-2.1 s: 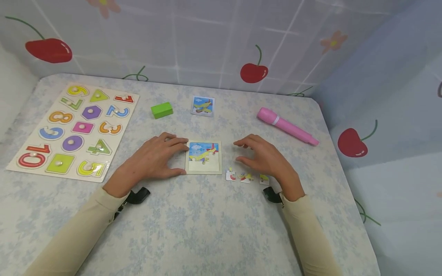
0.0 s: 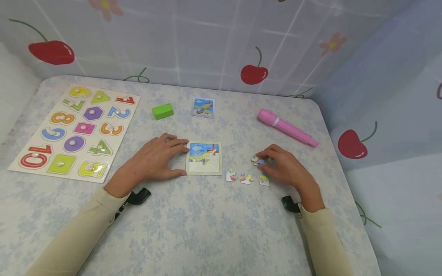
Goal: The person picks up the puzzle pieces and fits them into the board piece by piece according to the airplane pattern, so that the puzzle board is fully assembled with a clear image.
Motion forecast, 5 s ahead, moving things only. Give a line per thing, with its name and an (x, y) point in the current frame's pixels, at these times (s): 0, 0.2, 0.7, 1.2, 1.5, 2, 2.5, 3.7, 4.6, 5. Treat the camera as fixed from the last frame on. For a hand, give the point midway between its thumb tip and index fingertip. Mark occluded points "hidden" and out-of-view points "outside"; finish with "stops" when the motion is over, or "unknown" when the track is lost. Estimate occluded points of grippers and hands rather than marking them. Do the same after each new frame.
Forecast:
blue and yellow puzzle piece: (258, 161) (254, 162) (243, 160) (232, 158) (222, 156) (215, 156) stops
right hand: (260, 163) (256, 164) (245, 162) (233, 160) (226, 159) (218, 158) (216, 160) (228, 166) (231, 178) (229, 175)

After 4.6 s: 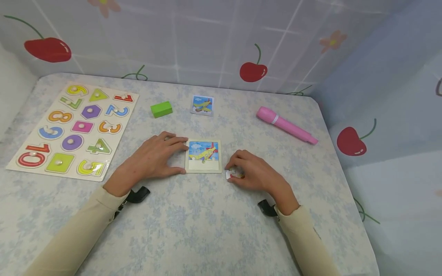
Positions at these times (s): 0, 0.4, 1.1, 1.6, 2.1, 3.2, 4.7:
white puzzle piece with red patch: (230, 174) (227, 171) (209, 163) (195, 165) stops
right hand: (230, 176) (228, 173) (210, 165) (197, 167) (194, 167) (210, 161) (246, 175)

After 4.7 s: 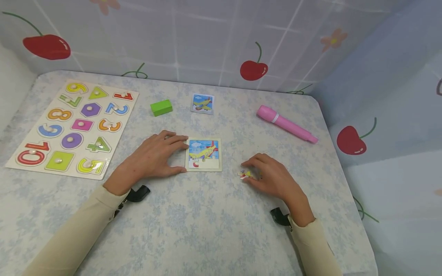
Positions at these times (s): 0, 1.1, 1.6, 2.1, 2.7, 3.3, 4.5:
red, yellow and white puzzle piece: (245, 175) (235, 169) (222, 163) (209, 163) (204, 162) stops
right hand: (246, 174) (237, 171) (224, 166) (212, 165) (205, 165) (206, 167) (249, 167)

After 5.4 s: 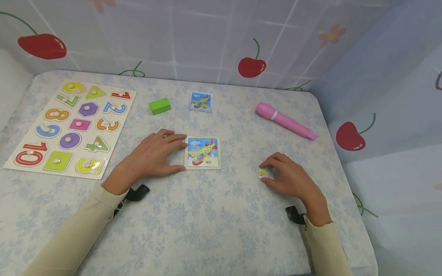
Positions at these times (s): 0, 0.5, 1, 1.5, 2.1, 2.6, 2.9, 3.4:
white puzzle piece with yellow patch: (263, 173) (261, 171) (246, 163) (231, 160) (217, 160) (213, 162) (213, 162) hidden
right hand: (264, 175) (262, 174) (248, 166) (233, 162) (219, 162) (214, 164) (214, 165) unknown

